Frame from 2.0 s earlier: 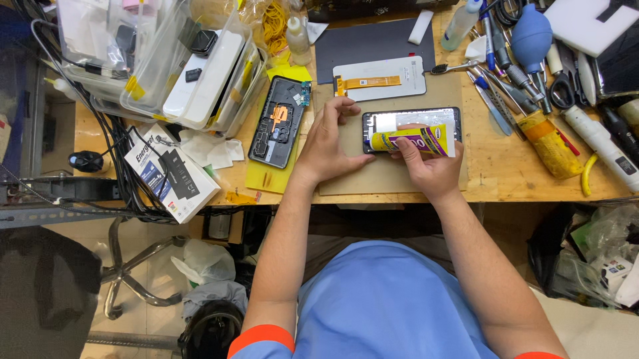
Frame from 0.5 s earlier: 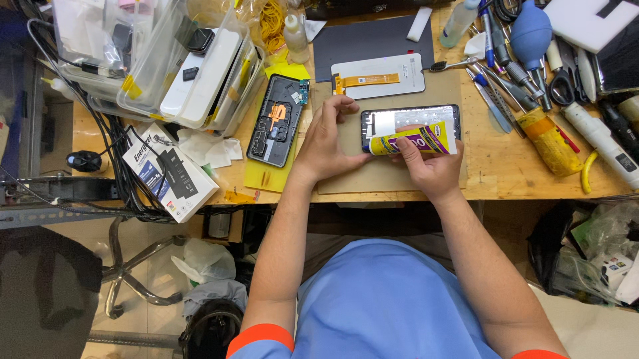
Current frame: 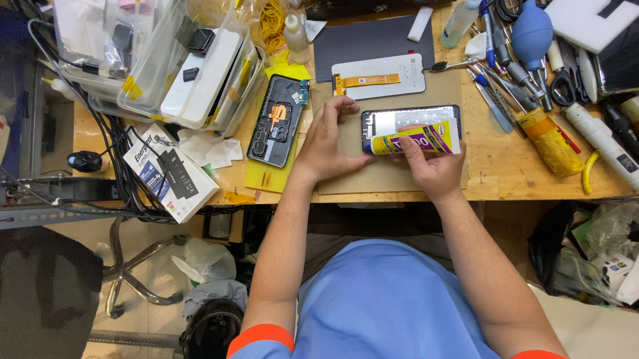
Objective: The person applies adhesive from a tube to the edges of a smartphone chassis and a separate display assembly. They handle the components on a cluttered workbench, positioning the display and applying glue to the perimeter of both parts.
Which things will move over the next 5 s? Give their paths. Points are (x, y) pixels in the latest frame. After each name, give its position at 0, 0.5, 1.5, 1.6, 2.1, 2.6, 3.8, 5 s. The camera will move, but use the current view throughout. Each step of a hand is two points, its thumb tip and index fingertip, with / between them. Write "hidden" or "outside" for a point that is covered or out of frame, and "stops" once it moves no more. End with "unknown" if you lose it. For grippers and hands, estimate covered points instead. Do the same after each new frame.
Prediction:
yellow adhesive tube: (414, 139) (415, 140) (438, 109) (428, 112) (417, 116) (513, 88) (396, 82) (470, 100)
black and silver phone chassis: (410, 127) (410, 127) (410, 127) (410, 127) (410, 127) (410, 127) (321, 41) (389, 90)
display panel with orange flex cable: (377, 78) (377, 78) (377, 78) (377, 78) (377, 78) (377, 78) (381, 93) (400, 143)
left hand: (369, 159)/(352, 102) (369, 160)/(353, 102) (370, 160)/(350, 99) (369, 160)/(351, 100) (369, 160)/(353, 100) (375, 159)/(354, 102) (318, 82)/(278, 39) (397, 169)/(395, 153)
right hand: (397, 140)/(403, 134) (398, 140)/(403, 135) (427, 98)/(424, 93) (410, 106)/(414, 98) (397, 112)/(404, 102) (541, 82)/(522, 83) (398, 118)/(386, 72) (508, 70)/(464, 87)

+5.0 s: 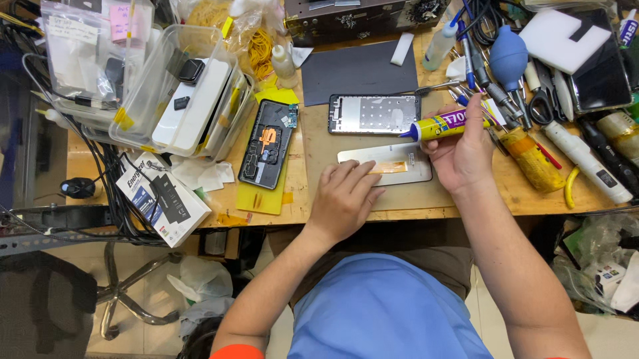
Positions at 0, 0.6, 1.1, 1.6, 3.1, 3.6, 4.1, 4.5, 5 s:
yellow adhesive tube: (449, 124) (414, 50) (399, 86) (390, 116) (390, 131) (399, 131) (407, 129) (414, 129) (421, 129)
left hand: (382, 191)/(380, 176) (388, 186)/(379, 173) (390, 186)/(378, 174) (402, 209)/(389, 172) stops
right hand: (482, 97)/(443, 112) (385, 52)/(410, 33) (405, 77)/(392, 61) (377, 112)/(376, 122) (372, 130)/(371, 148) (382, 128)/(380, 142) (391, 124)/(389, 143) (398, 124)/(395, 143) (407, 123)/(406, 138)

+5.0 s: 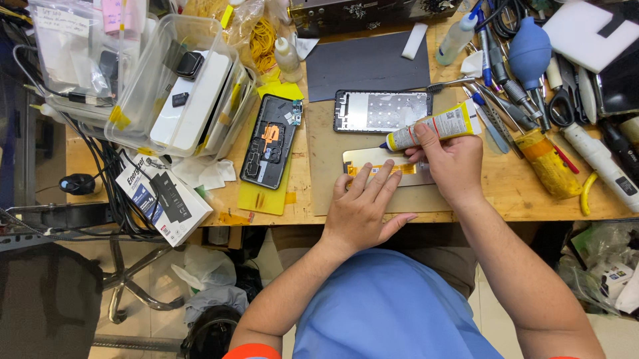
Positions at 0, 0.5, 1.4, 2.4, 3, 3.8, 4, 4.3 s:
yellow adhesive tube: (432, 129) (446, 128) (462, 126) (483, 127) (496, 129) (487, 169) (477, 170) (470, 164)
left hand: (413, 216)/(399, 173) (413, 216)/(398, 173) (413, 216)/(399, 174) (414, 215)/(399, 173) (416, 214)/(398, 172) (408, 208)/(398, 170) (393, 175)/(391, 145) (399, 172)/(406, 133)
right hand: (418, 123)/(415, 138) (432, 122)/(428, 136) (452, 121)/(447, 131) (472, 121)/(468, 131) (483, 121)/(473, 137) (487, 152)/(466, 149) (476, 155)/(453, 151) (469, 142)/(445, 145)

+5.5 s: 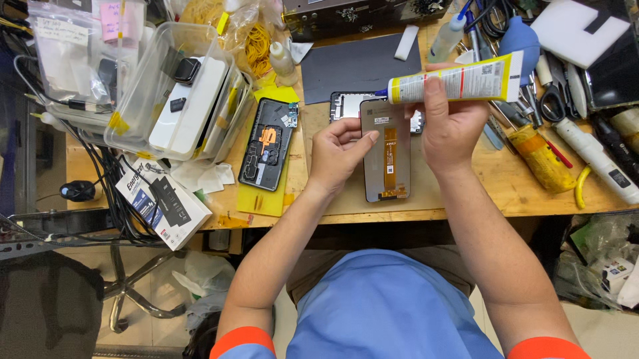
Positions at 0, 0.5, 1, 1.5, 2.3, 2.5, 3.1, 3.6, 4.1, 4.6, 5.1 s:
yellow adhesive tube: (452, 83) (439, 83) (437, 84) (437, 88) (441, 89) (440, 89) (469, 97) (469, 111) stops
left hand: (375, 136)/(368, 128) (379, 139)/(372, 132) (378, 139)/(371, 132) (377, 139)/(369, 128) (376, 140)/(370, 129) (376, 140)/(369, 130) (378, 144)/(371, 135) (381, 146)/(375, 135) stops
right hand: (433, 78)/(429, 73) (414, 79)/(412, 81) (415, 82)/(413, 82) (416, 84)/(412, 82) (420, 87)/(415, 86) (419, 87)/(415, 87) (460, 89)/(451, 87) (446, 101)/(442, 91) (452, 104)/(447, 97) stops

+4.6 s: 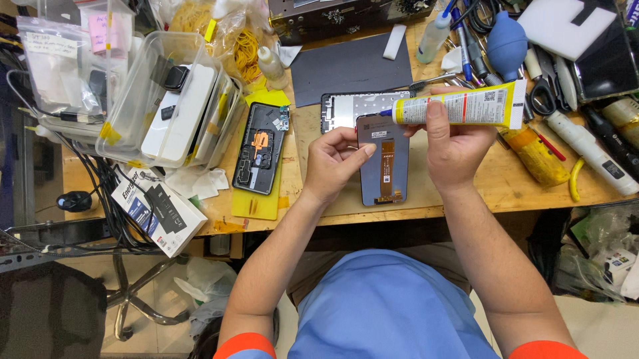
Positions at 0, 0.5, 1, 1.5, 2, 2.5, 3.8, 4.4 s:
yellow adhesive tube: (456, 108) (458, 108) (462, 106) (465, 105) (467, 102) (470, 101) (479, 101) (431, 101)
display panel with orange flex cable: (383, 160) (382, 160) (382, 159) (382, 158) (381, 158) (380, 157) (377, 155) (371, 145)
left hand: (373, 148)/(367, 137) (373, 147)/(365, 137) (371, 146)/(365, 136) (370, 145)/(363, 136) (371, 144)/(363, 137) (369, 144)/(362, 135) (364, 142)/(357, 135) (352, 145)/(341, 126)
right hand: (432, 101)/(431, 93) (435, 102)/(432, 94) (439, 99)/(435, 93) (443, 99)/(438, 92) (446, 95)/(441, 91) (448, 92)/(440, 92) (458, 91)/(450, 88) (416, 100)/(409, 87)

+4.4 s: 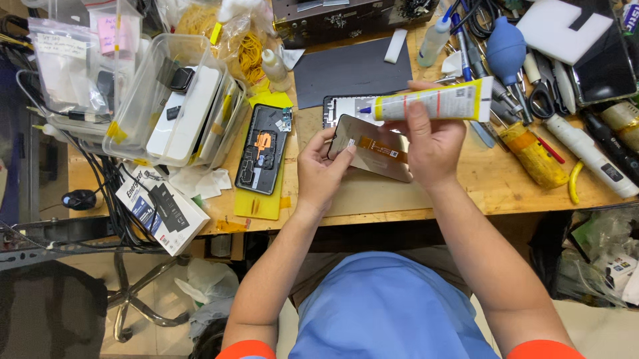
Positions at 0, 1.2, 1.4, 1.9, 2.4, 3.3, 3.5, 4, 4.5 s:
yellow adhesive tube: (430, 104) (415, 106) (416, 132) (396, 141) (395, 140) (410, 136) (413, 135) (423, 133) (434, 132)
display panel with orange flex cable: (371, 148) (369, 156) (368, 155) (376, 157) (377, 157) stops
left hand: (353, 147)/(342, 129) (345, 153)/(336, 149) (350, 154)/(338, 151) (358, 157)/(346, 152) stops
right hand: (415, 102)/(409, 90) (393, 110)/(394, 99) (392, 126)/(400, 112) (382, 138)/(394, 127) (379, 139)/(391, 127) (391, 138)/(400, 128) (394, 137)/(402, 128) (402, 135)/(409, 125) (413, 132)/(419, 125)

